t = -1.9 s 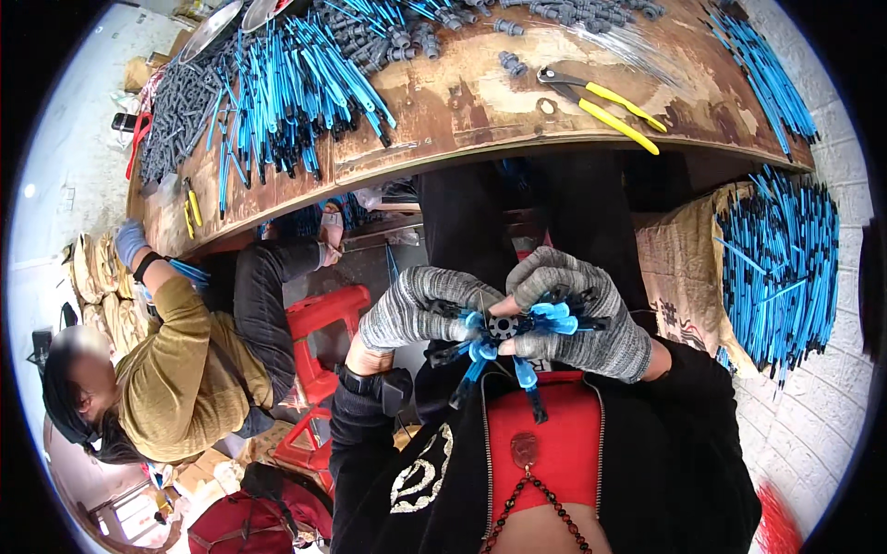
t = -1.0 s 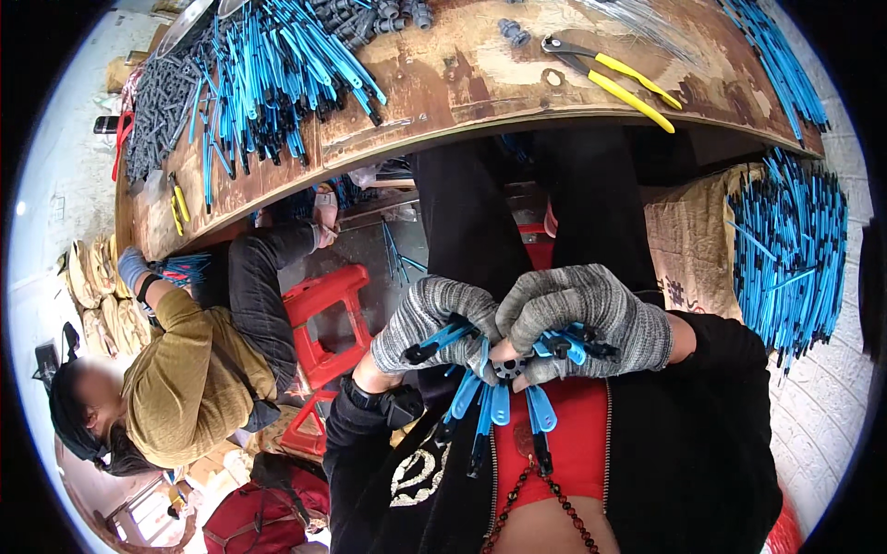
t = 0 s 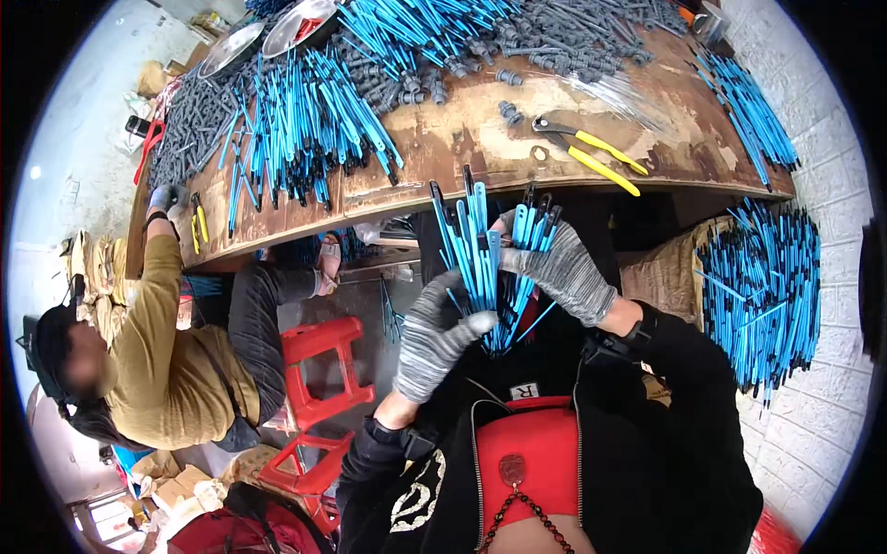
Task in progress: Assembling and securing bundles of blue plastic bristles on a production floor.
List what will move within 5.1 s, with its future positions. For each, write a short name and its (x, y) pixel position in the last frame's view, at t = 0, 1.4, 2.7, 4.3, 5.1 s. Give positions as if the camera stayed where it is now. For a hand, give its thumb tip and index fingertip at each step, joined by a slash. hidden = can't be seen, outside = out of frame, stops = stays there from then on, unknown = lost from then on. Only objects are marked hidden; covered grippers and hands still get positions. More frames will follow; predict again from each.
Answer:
small blue rib assembly with gray hub: (491, 270) (482, 318) (478, 311) (451, 338) (446, 325)
yellow-handled pliers: (588, 147) (588, 147) (555, 201) (522, 312) (515, 337)
left hand: (468, 294)/(457, 274) (487, 324)/(477, 297) (494, 311)/(473, 288) (480, 369)/(462, 319) (477, 360)/(463, 301)
right hand: (500, 261)/(500, 233) (506, 328)/(498, 311) (567, 191)/(565, 165) (539, 312)/(499, 288) (528, 375)/(523, 337)

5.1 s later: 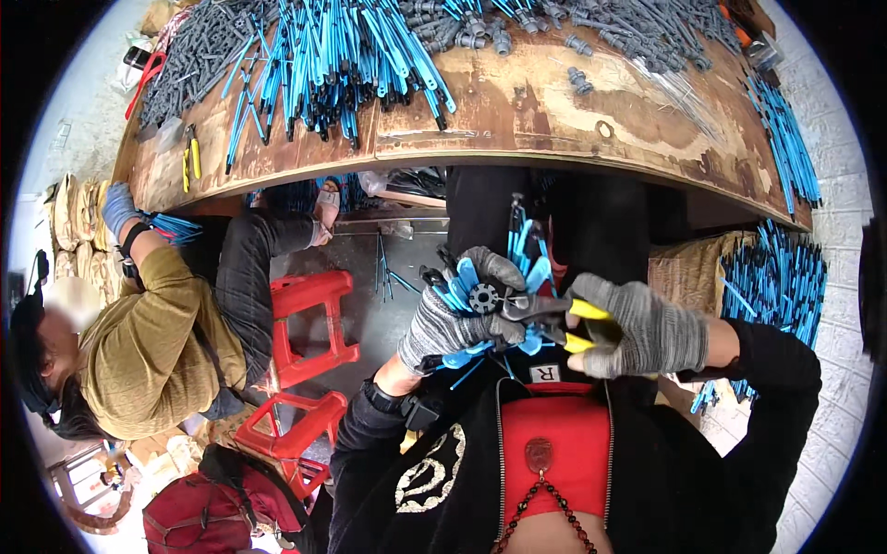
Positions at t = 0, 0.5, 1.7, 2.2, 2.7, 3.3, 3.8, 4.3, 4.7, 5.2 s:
small blue rib assembly with gray hub: (492, 299) (466, 285) (464, 305) outside hidden hidden hidden hidden hidden hidden
yellow-handled pliers: (568, 321) (549, 285) (558, 308) (611, 146) (600, 169) (631, 144) (643, 136) stops
left hand: (523, 343)/(514, 275) (505, 328)/(491, 271) (487, 340)/(479, 295) outside outside outside (652, 306)/(656, 280) (658, 331)/(657, 318) (649, 313)/(653, 303) (655, 307)/(635, 262)
right hand: (581, 364)/(574, 322) (558, 326)/(562, 290) (580, 335)/(587, 304) (638, 162)/(644, 122) (635, 178)/(639, 132) (658, 146)/(647, 105) (678, 77)/(665, 70) (667, 141)/(650, 123) (671, 147)/(651, 137) (616, 131)/(602, 118)

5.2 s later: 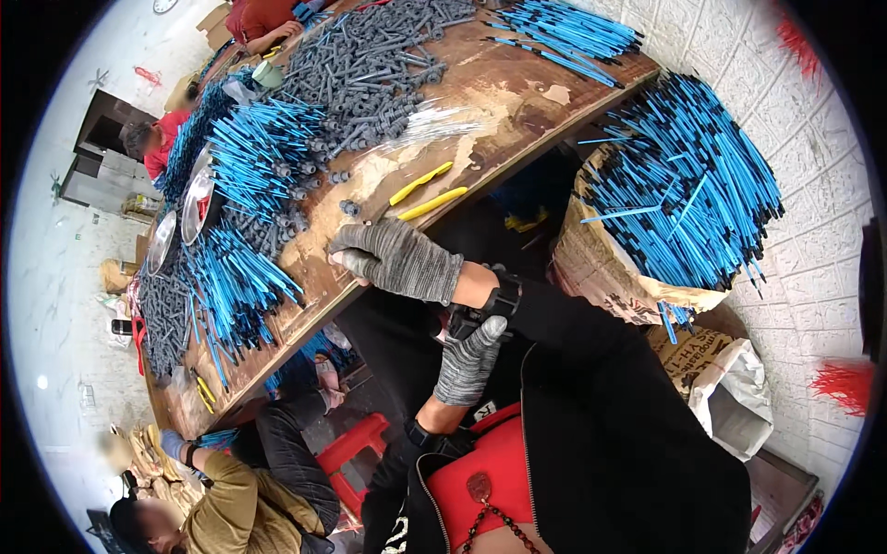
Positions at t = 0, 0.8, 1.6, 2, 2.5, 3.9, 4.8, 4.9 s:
red plastic string: hidden hidden hidden (804, 79) (607, 168) (318, 204) (279, 138) (268, 140)
left hand: (499, 315)/(485, 286) (484, 303)/(490, 285) (470, 288)/(488, 274) (470, 295)/(484, 280) (568, 222)/(569, 195) (265, 266)/(297, 243) (241, 195)/(256, 192) (241, 195)/(255, 194)

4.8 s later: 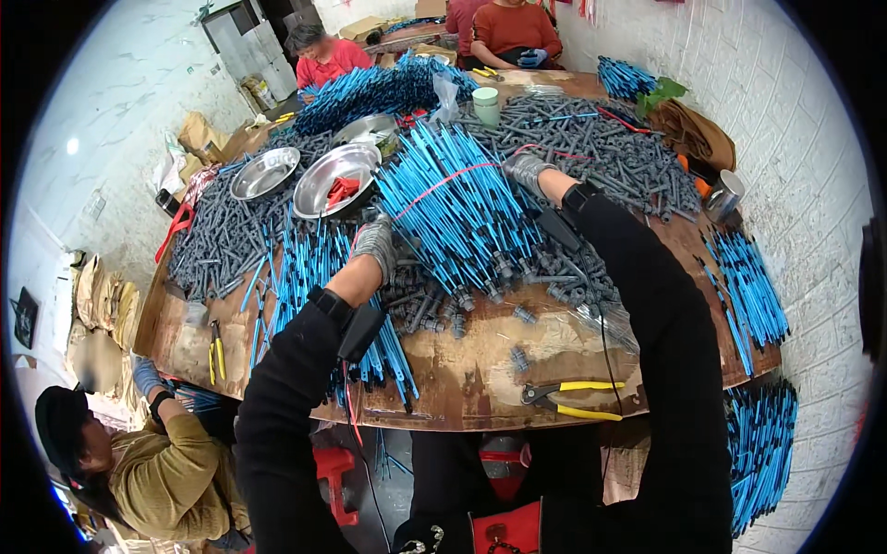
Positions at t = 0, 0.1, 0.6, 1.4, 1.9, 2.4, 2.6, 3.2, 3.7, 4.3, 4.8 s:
large bundle of blue ribs: (455, 205) (446, 200) (433, 232) (410, 492) (389, 515) outside outside outside outside outside outside
red plastic string: (446, 180) (434, 173) (450, 204) (526, 272) (581, 314) (563, 508) (487, 432) outside (540, 549) (569, 542) (549, 545)
left hand: (375, 213)/(390, 219) (373, 210)/(385, 217) (335, 207)/(345, 202) (364, 298)/(378, 282) (370, 299)/(386, 284) (460, 359)/(481, 351) (501, 403)/(519, 399) (488, 468)/(510, 464) (499, 489)/(521, 473) (474, 490)/(493, 471) (430, 469)/(444, 466)
right hand: (504, 162)/(513, 170) (496, 160)/(504, 167) (466, 135)/(458, 150) (543, 240)/(519, 256) (541, 270)/(517, 284) (586, 547)/(571, 524) outside/(562, 544) outside/(516, 547) (507, 540)/(514, 529) (527, 538)/(543, 527) (512, 532)/(522, 524)

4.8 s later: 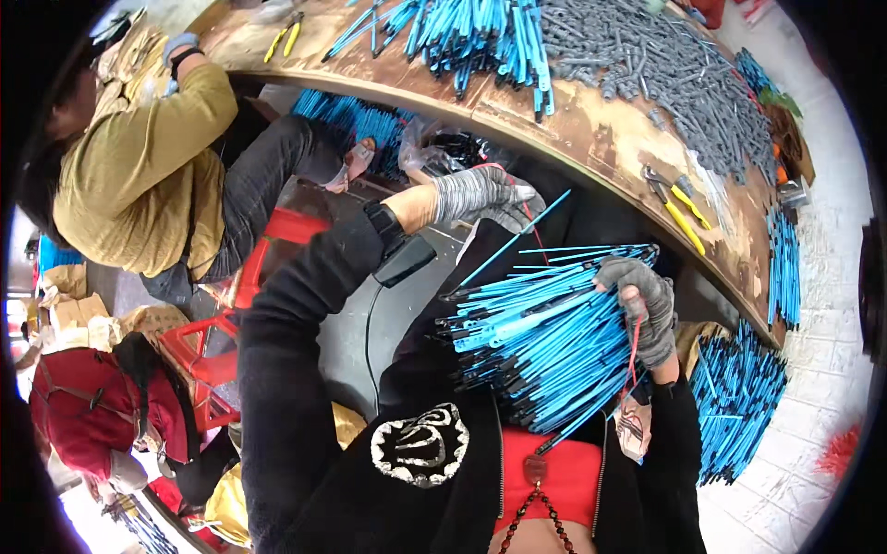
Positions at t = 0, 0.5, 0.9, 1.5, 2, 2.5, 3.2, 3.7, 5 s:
large bundle of blue ribs: (552, 332) (566, 313) (582, 330) (574, 306) (574, 301) (584, 313) (575, 304) (555, 309) (591, 298)
red plastic string: (635, 343) (611, 318) (603, 342) (599, 306) (593, 300) (609, 313) (579, 297) (557, 305) (575, 330)
left hand: (532, 196)/(537, 210) (580, 191)/(587, 207) (589, 212)/(592, 221) (567, 244)/(578, 240) (584, 229)/(578, 250) (586, 219)/(576, 250) (538, 224)/(535, 235) (540, 255)/(547, 259) (600, 367)/(595, 362)
right hand: (629, 288)/(625, 295) (586, 262)/(587, 249) (582, 306)/(588, 286) (589, 180)/(582, 205) (591, 183)/(582, 205) (630, 261)/(616, 257) (629, 378)/(616, 387) (571, 317)/(560, 320) (599, 257)/(581, 260)

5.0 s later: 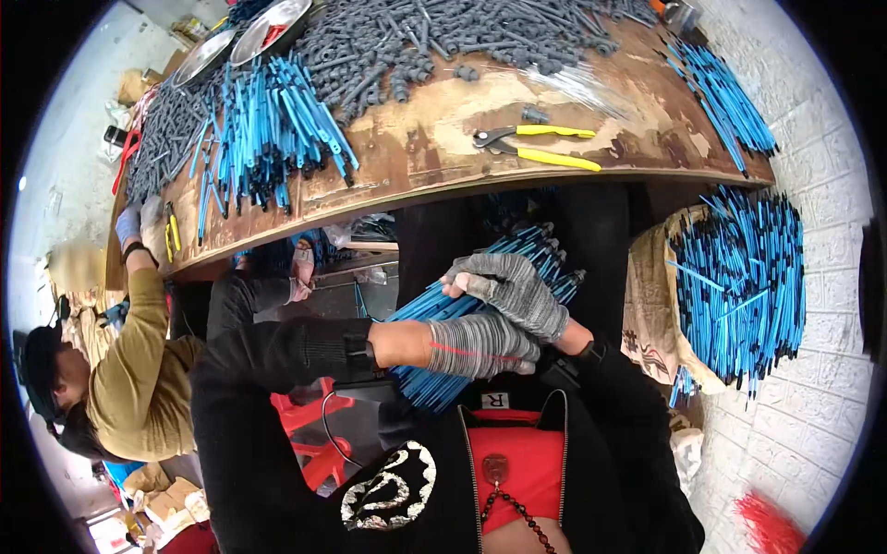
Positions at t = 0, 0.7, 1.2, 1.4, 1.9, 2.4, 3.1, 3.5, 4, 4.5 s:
large bundle of blue ribs: (478, 316) (472, 304) (464, 337) (456, 334) (453, 328) (448, 332) (467, 308) (455, 312) (458, 317) (459, 319)
red plastic string: (478, 353) (500, 281) (502, 295) (502, 296) (483, 323) (428, 261) (485, 289) (466, 272) (472, 270) (481, 278)
left hand: (527, 370)/(524, 364) (496, 321)/(499, 319) (504, 343)/(510, 335) (498, 342)/(507, 333) (443, 286)/(453, 287) (406, 252)/(419, 255) (434, 258)/(444, 279) (447, 246)/(449, 263) (461, 243)/(469, 261) (453, 239)/(462, 259)
right hand: (459, 277)/(452, 286) (536, 269)/(526, 282) (451, 265)/(455, 253) (436, 270)/(441, 263) (426, 248)/(421, 251) (441, 240)/(437, 234) (523, 266)/(522, 279) (504, 256)/(506, 263) (490, 311)/(485, 298) (489, 256)/(488, 263)

